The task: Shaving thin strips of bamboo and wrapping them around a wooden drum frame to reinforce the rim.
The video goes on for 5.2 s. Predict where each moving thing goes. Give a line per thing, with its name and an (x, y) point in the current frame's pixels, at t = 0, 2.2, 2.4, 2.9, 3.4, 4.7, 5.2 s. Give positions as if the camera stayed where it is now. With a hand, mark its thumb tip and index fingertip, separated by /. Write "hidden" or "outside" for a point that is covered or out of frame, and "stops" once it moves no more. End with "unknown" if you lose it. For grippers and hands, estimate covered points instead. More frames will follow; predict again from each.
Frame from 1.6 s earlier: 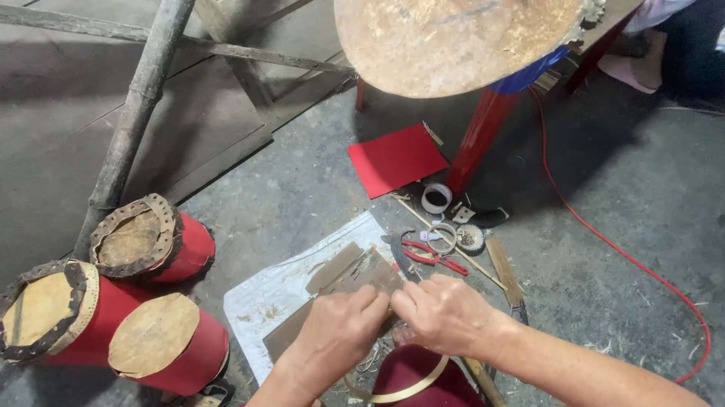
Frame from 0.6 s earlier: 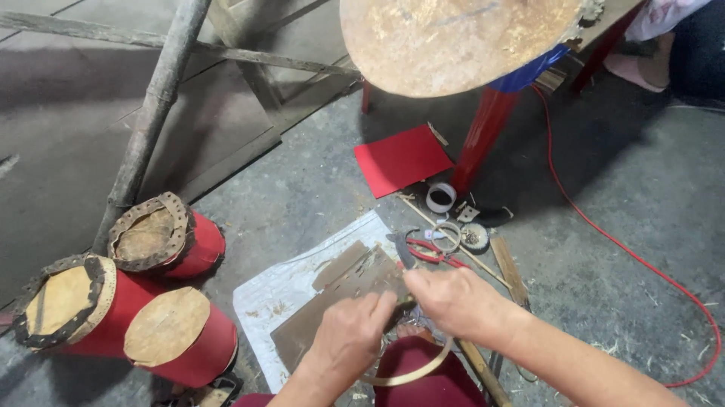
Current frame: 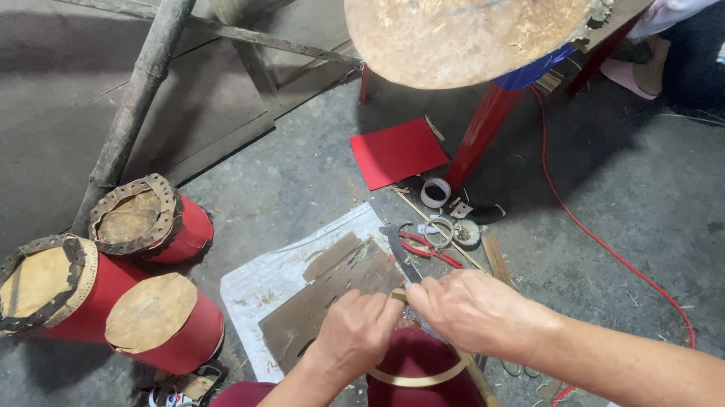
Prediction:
green bamboo strip hoop: (412, 338) (235, 292) (248, 292) (320, 299) (295, 302) (348, 321) (362, 327)
purple plastic string: hidden hidden hidden hidden hidden (415, 254) (391, 290)
left hand: (386, 302)/(387, 321) (269, 252)/(240, 269) (263, 257)/(265, 265) (356, 255)/(366, 279) (333, 267)/(343, 292) (378, 277)/(385, 290) (371, 279)/(384, 287)
right hand: (438, 296)/(436, 310) (508, 337)/(505, 332) (484, 324)/(480, 315) (470, 314)/(472, 299) (480, 328)/(478, 315) (428, 257)/(426, 266) (400, 291)/(401, 290)

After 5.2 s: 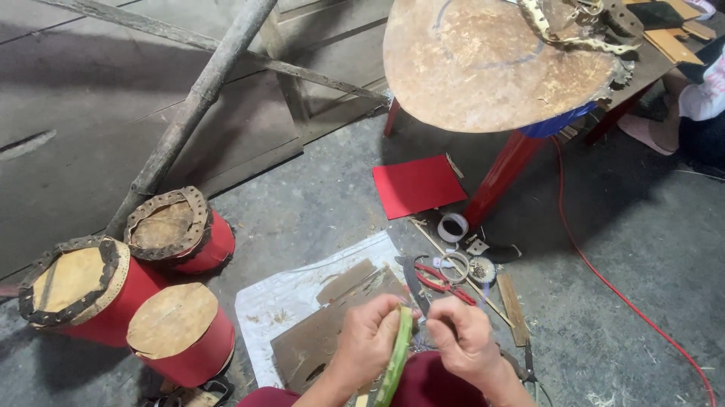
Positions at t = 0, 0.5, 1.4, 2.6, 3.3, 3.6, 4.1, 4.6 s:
green bamboo strip hoop: (393, 356) (374, 357) (368, 358) (418, 371) (416, 353) (407, 345) (409, 345) (413, 351)
purple plastic string: (424, 321) (437, 331) (442, 324) (423, 310) (414, 292) (402, 286) (407, 301) (399, 310)
left hand: (405, 308)/(416, 318) (411, 313)/(419, 327) (418, 320)/(427, 322) (412, 320)/(419, 319) (388, 296)/(402, 304) (395, 296)/(396, 300) (391, 298)/(396, 313) (402, 308)/(398, 312)
right hand: (434, 323)/(433, 323) (450, 335)/(450, 349) (460, 327)/(456, 329) (429, 334)/(432, 311) (449, 327)/(432, 301) (439, 320)/(423, 292) (436, 315)/(420, 289) (438, 293)/(416, 276)

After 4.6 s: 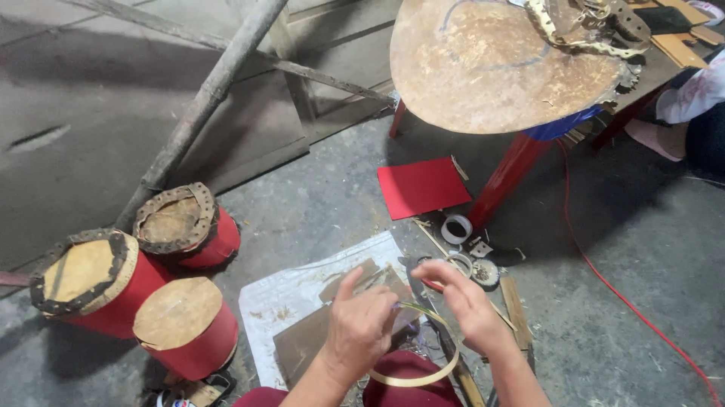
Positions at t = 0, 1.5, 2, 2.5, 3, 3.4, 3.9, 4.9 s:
green bamboo strip hoop: (412, 344) (433, 340) (434, 348) (428, 348) (423, 346) (433, 349) (437, 351) (411, 334)
purple plastic string: (400, 304) hidden hidden hidden (408, 309) (433, 304) (423, 310) (402, 295)
left hand: (403, 302)/(399, 306) (395, 330)/(422, 307) (414, 322)/(423, 328) (408, 318)/(430, 310) (397, 307)/(405, 310) (416, 317)/(413, 308) (424, 317)/(425, 311) (398, 292)/(397, 298)
right hand: (439, 289)/(418, 272) (444, 314)/(438, 298) (460, 333)/(435, 305) (455, 326)/(437, 317) (445, 332)/(426, 321) (443, 299)/(436, 311) (422, 303)/(417, 316) (440, 354)/(428, 335)

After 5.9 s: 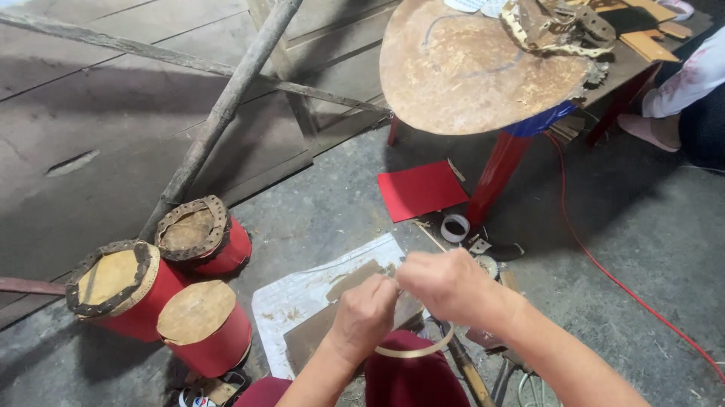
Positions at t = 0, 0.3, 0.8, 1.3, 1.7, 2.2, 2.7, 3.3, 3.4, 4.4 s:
purple plastic string: (397, 276) (409, 279) (406, 299) (390, 284) (406, 302) (412, 289) (398, 280) (402, 293) (406, 298) (408, 291)
left hand: (385, 283)/(387, 303) (399, 288)/(401, 303) (396, 296)/(404, 297) (382, 285)/(386, 286) (389, 290)/(399, 293) (406, 299)/(412, 300) (393, 283)/(394, 288) (403, 288)/(399, 285) (409, 294)/(403, 285) (398, 292)/(403, 285)
right hand: (417, 275)/(416, 288) (406, 259)/(414, 265) (398, 305)/(406, 310) (384, 305)/(379, 290) (414, 324)/(407, 332) (413, 275)/(414, 284) (449, 299)/(433, 298) (410, 317)/(401, 319) (418, 315)/(410, 321) (436, 299)/(428, 309)

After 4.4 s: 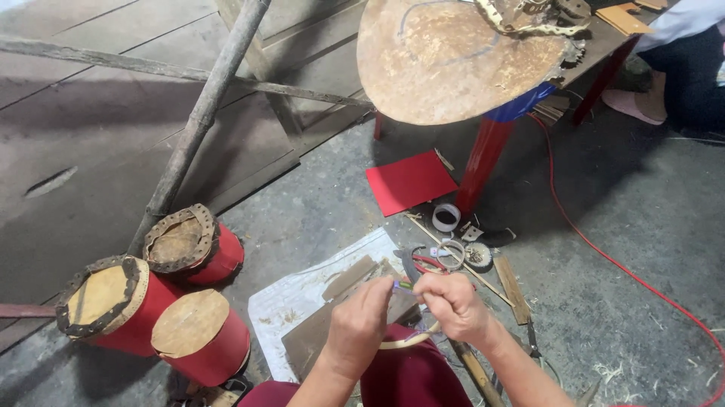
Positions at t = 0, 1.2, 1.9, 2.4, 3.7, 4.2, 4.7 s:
green bamboo strip hoop: (404, 314) (411, 320) (385, 309) (380, 311) (411, 321) (404, 320) (371, 308)
purple plastic string: (397, 286) (413, 292) (368, 275) (364, 291) (404, 290) (378, 297) (363, 274)
left hand: (386, 288)/(391, 281) (408, 296)/(403, 307) (359, 280)/(364, 279) (353, 284)/(356, 280) (387, 296)/(393, 310) (371, 299)/(381, 283) (341, 268)/(347, 278)
right hand: (425, 292)/(418, 303) (404, 253)/(413, 262) (420, 265)/(407, 260) (372, 311)/(360, 302) (419, 270)/(419, 276) (380, 306)/(385, 310) (417, 290)/(394, 277)

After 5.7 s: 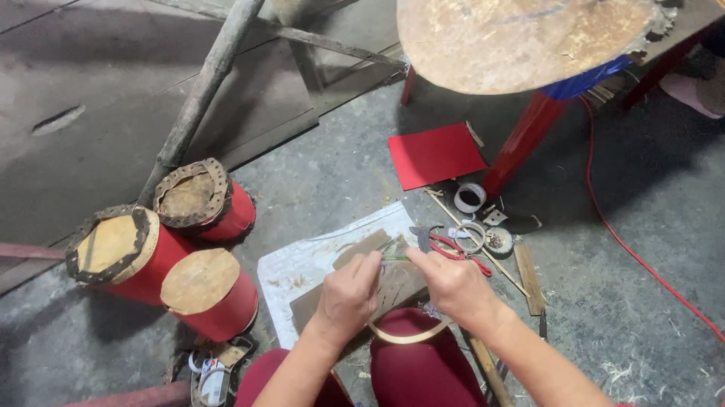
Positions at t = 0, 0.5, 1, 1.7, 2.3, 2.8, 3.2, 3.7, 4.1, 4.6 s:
green bamboo strip hoop: (408, 301) (401, 285) (398, 283) (406, 302) (414, 314) (425, 316) (421, 312) (412, 303) (410, 297) (422, 304)
purple plastic string: (385, 263) (376, 252) (389, 250) (401, 298) (419, 309) (431, 308) (428, 305) (417, 289) (405, 278) (419, 306)
left hand: (369, 265)/(379, 264) (370, 241)/(376, 238) (386, 250)/(393, 243) (396, 296)/(398, 286) (403, 290)/(404, 282) (421, 303)/(431, 285) (437, 327)/(422, 302) (417, 295)/(412, 289) (406, 282)/(406, 283) (416, 297)/(401, 317)
right hand: (443, 268)/(408, 252) (497, 255)/(478, 230) (394, 270)/(388, 255) (428, 315)/(419, 313) (431, 301)/(415, 277) (442, 324)/(451, 330) (398, 263)/(417, 273) (440, 238)/(429, 231) (403, 306)/(391, 295) (429, 325)/(422, 323)

